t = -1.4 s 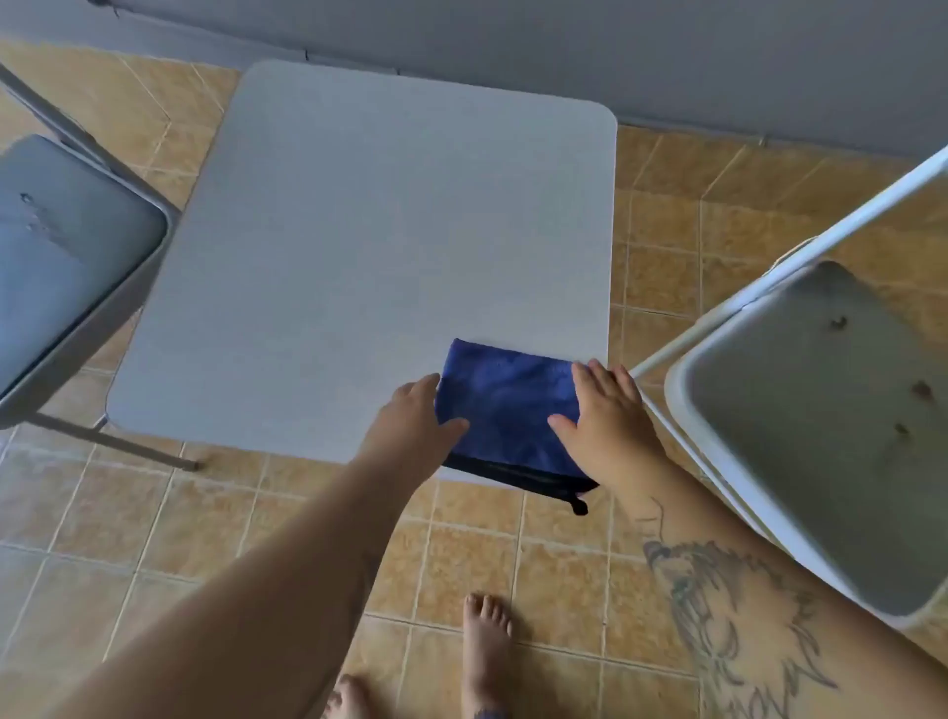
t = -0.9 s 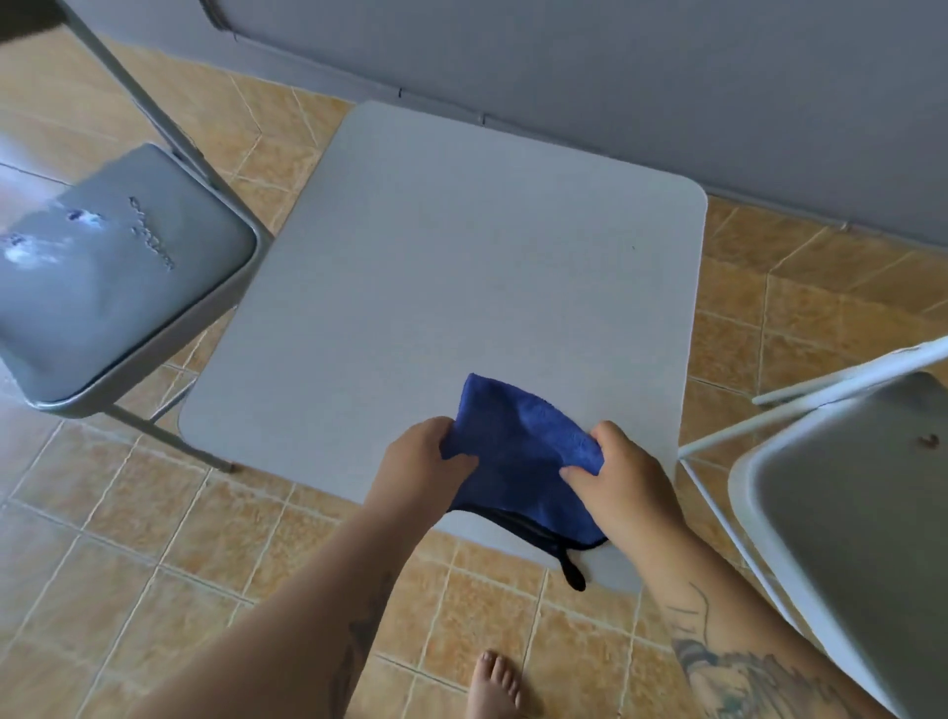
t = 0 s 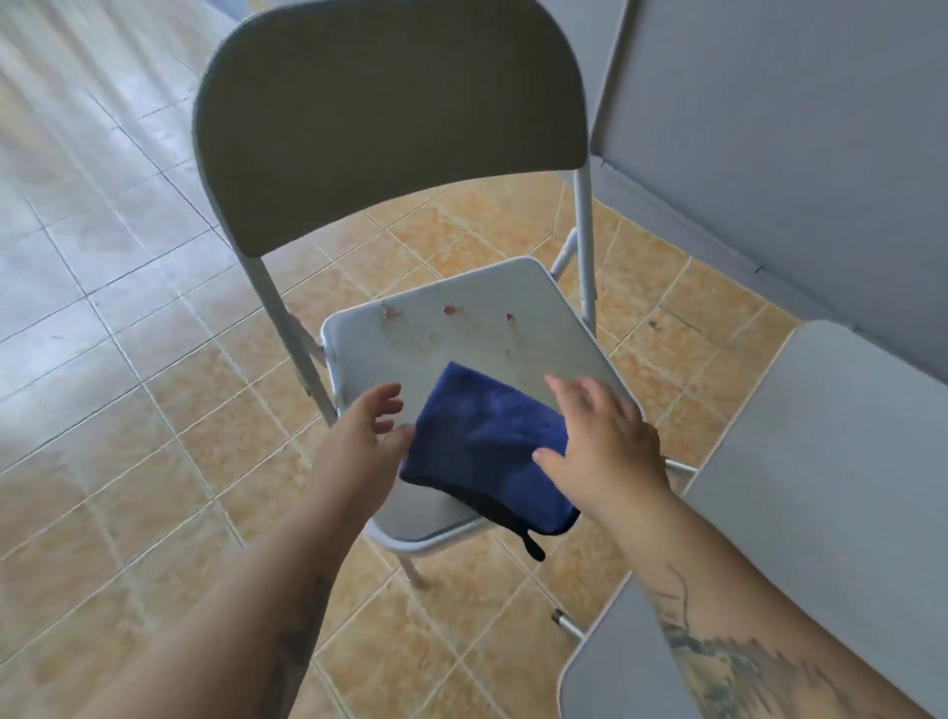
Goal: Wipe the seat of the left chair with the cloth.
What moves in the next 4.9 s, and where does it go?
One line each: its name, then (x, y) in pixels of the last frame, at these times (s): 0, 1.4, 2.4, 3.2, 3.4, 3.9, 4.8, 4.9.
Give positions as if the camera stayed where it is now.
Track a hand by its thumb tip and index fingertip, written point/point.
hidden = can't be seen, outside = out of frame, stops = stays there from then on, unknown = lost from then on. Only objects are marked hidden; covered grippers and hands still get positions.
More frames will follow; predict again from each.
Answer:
blue cloth with black trim: (486, 449) (379, 506) (484, 386) (417, 358) (415, 325) (442, 378) (453, 387) (420, 380)
left hand: (409, 424)/(399, 385) (374, 615)/(343, 545) (404, 545)/(354, 437) (406, 541)/(355, 435) (405, 540)/(354, 436) (405, 541)/(353, 436) (350, 607)/(298, 524) (338, 604)/(279, 523)
right hand: (534, 443)/(548, 376) (364, 546)/(324, 535) (492, 367)/(502, 348) (425, 358)/(405, 342) (424, 318)/(410, 299) (464, 382)/(434, 372) (466, 383)/(451, 352) (423, 387)/(414, 358)

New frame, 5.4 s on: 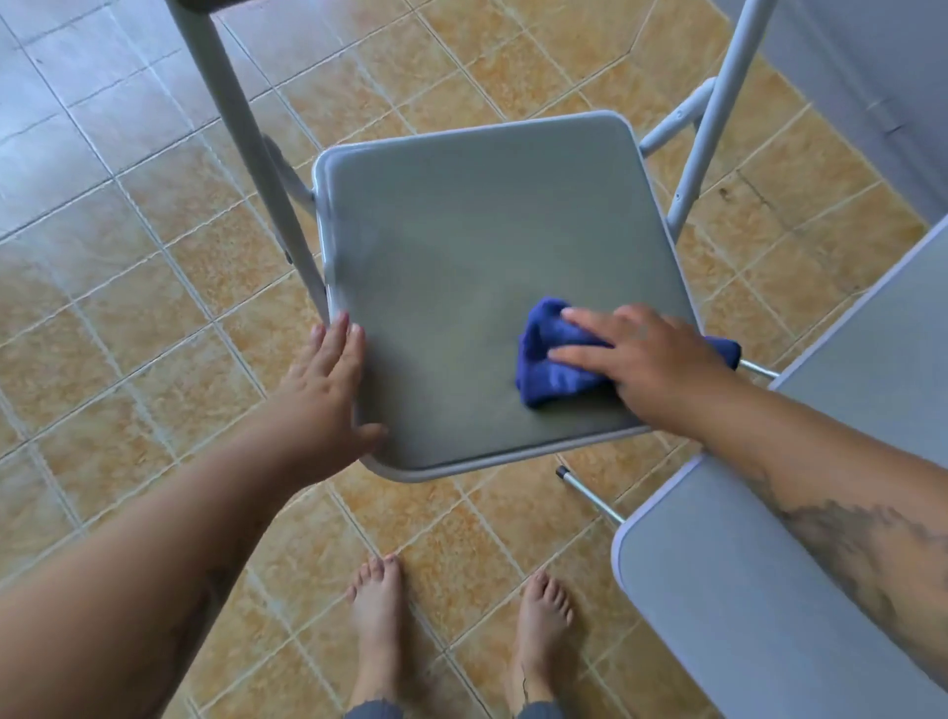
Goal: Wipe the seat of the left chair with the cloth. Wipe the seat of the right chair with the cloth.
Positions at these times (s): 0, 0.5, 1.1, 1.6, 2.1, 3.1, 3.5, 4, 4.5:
blue cloth with black trim: (585, 356) (524, 417) (467, 179) (449, 417) (593, 305) (730, 389) outside outside outside
left hand: (391, 430)/(354, 316) (464, 456)/(384, 322) (432, 442)/(355, 330) (283, 361)/(260, 283) (488, 416)/(414, 315) (563, 458)/(501, 339) outside/(945, 603) outside outside
right hand: (608, 361)/(554, 348) (545, 446)/(491, 428) (476, 173)/(463, 142) (477, 449)/(425, 450) (599, 330)/(573, 299) (786, 417)/(734, 347) outside outside outside

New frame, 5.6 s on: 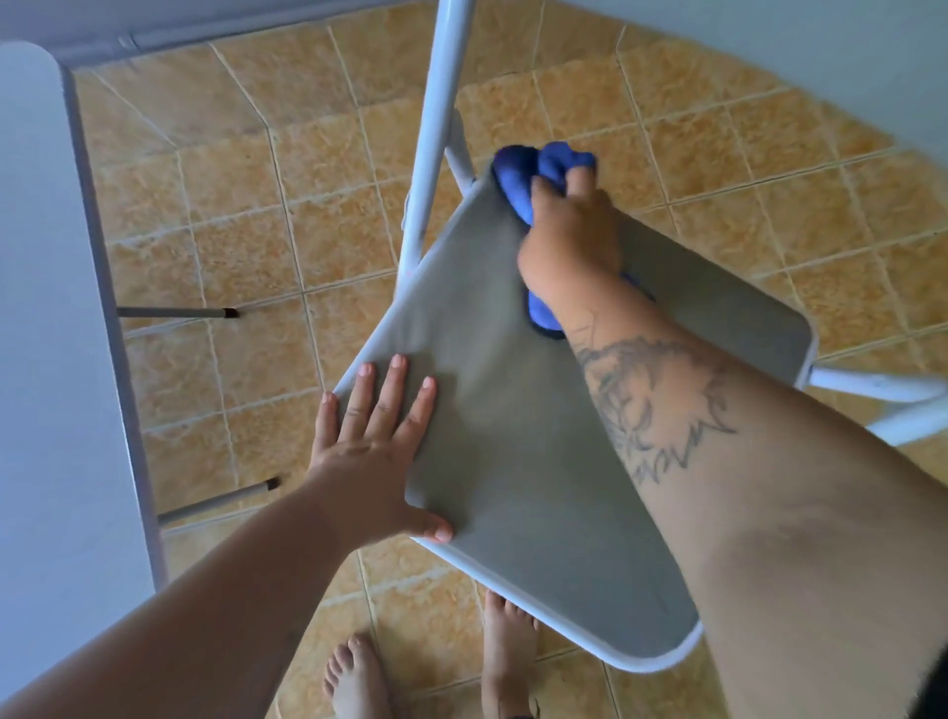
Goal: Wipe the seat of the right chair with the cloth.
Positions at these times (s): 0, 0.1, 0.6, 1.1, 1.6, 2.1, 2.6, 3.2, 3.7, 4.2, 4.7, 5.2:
blue cloth with black trim: (541, 200) (477, 247) (526, 202) (744, 348) (668, 495) (401, 518) (546, 434) (586, 281) (642, 238) (547, 508) (598, 517) (174, 647)
left hand: (453, 534)/(424, 372) (453, 535)/(424, 372) (454, 530)/(422, 369) (458, 531)/(430, 370) (389, 499)/(376, 383) (287, 474)/(286, 373) (413, 504)/(393, 380) (454, 523)/(421, 358) (456, 518)/(422, 355) (458, 519)/(422, 355) (580, 486)/(569, 413) (106, 596)/(66, 491)
right hand: (545, 232)/(546, 193) (493, 283)/(478, 259) (530, 228)/(517, 194) (744, 383)/(765, 329) (682, 535)/(655, 467) (425, 552)/(384, 529) (558, 473)/(531, 423) (572, 293)/(577, 265) (639, 262)/(632, 215) (561, 559)/(556, 486) (656, 505)/(683, 507) (337, 616)/(307, 608)

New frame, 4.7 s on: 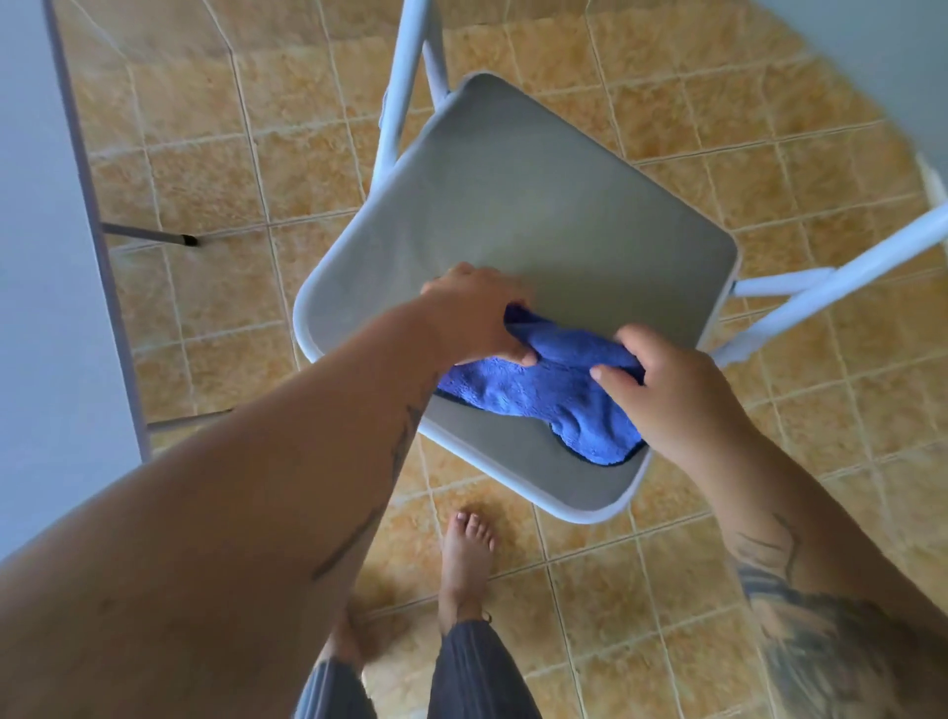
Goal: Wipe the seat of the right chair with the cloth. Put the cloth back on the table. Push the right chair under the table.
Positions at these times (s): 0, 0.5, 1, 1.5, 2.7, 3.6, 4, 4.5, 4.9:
blue cloth with black trim: (551, 383) (227, 365) (13, 526) (13, 508) stops
white-framed folding chair with pale backrest: (518, 289) (518, 289) (518, 289) (518, 289) (518, 289) (518, 289) (543, 308) (420, 335) (286, 314)
left hand: (536, 360)/(529, 304) (120, 344)/(83, 242) outside outside unknown
right hand: (600, 368)/(622, 367) (330, 378)/(306, 360) (54, 414)/(21, 386) (60, 528)/(21, 434) unknown

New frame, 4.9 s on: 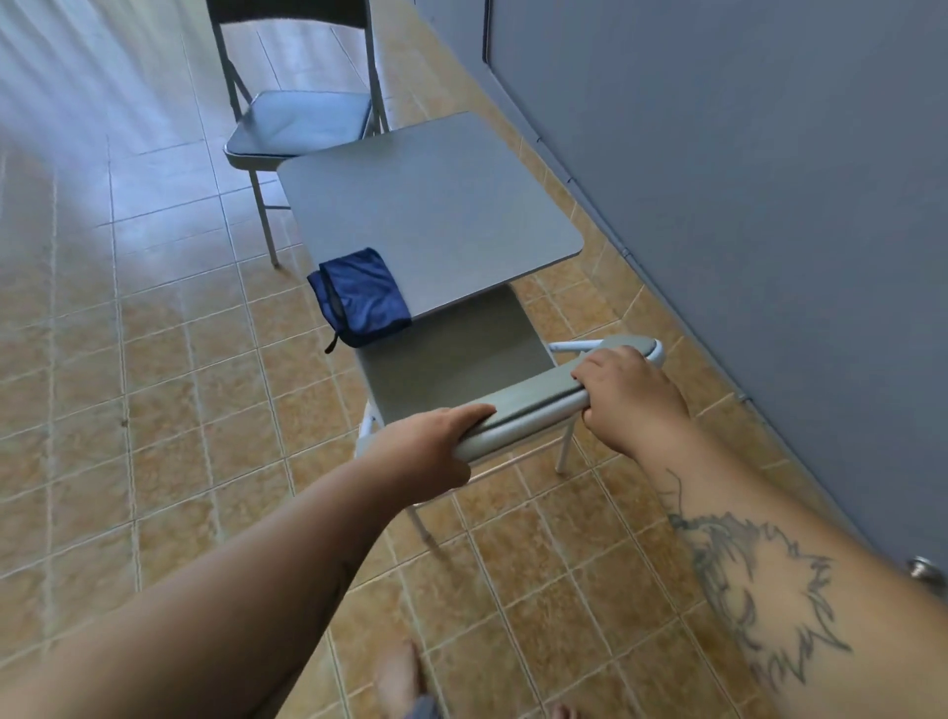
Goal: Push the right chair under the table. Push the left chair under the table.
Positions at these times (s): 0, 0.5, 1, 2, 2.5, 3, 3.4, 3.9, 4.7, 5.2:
white-framed folding chair with pale backrest: (452, 363) (454, 347) (458, 337) stops
left hand: (461, 466)/(496, 402) (440, 432)/(470, 381) (317, 396)/(313, 353) outside outside outside outside outside outside outside
right hand: (588, 396)/(578, 376) (598, 361)/(572, 346) (506, 324)/(479, 290) (95, 60)/(114, 40) (39, 26)/(63, 13) outside outside outside outside outside

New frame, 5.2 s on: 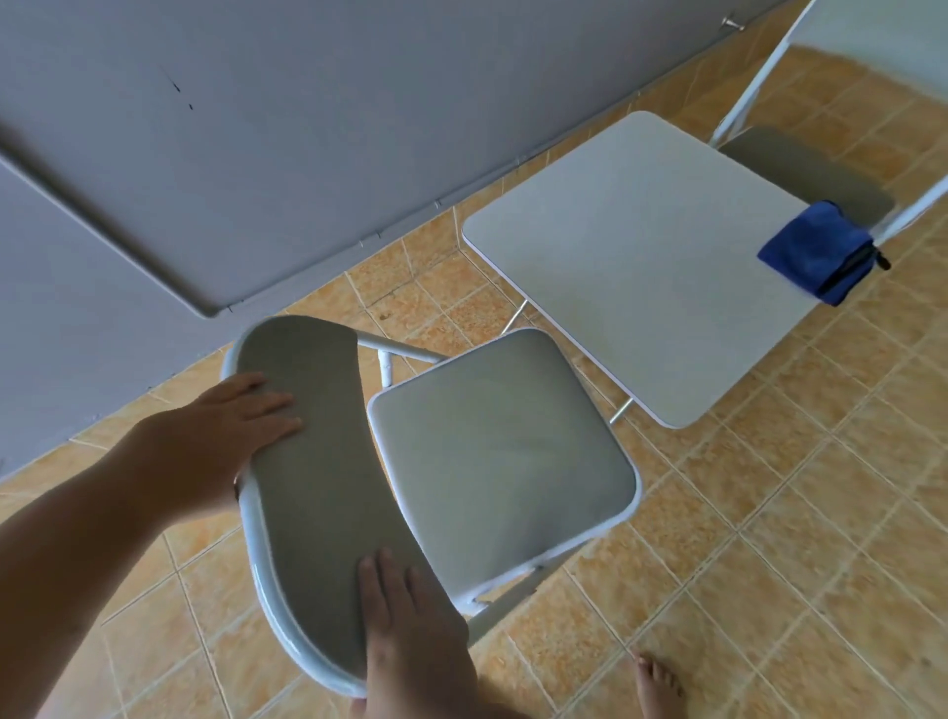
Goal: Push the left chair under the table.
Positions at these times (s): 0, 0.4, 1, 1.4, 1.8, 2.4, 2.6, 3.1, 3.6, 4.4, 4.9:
grey folding chair with dark backrest: (501, 460) (496, 402) (509, 379) (499, 377) (482, 394) (469, 363) (492, 349) (494, 348) (514, 346) stops
left hand: (247, 501)/(291, 430) (287, 468)/(310, 396) (324, 414)/(352, 357) (282, 373)/(315, 331) (268, 393)/(293, 363) (262, 357)/(288, 328) (307, 341)/(338, 310) (321, 258)/(299, 243) (353, 256)/(325, 199) (348, 299)/(378, 237) (342, 296)/(380, 257)
right hand: (363, 662)/(362, 600) (441, 579)/(432, 486) (478, 527)/(466, 447) (438, 487)/(431, 412) (396, 535)/(398, 447) (395, 480)/(391, 406) (436, 446)/(433, 383) (412, 422)/(424, 365) (445, 412)/(452, 361) (454, 406)/(468, 353) (443, 410)/(464, 357)

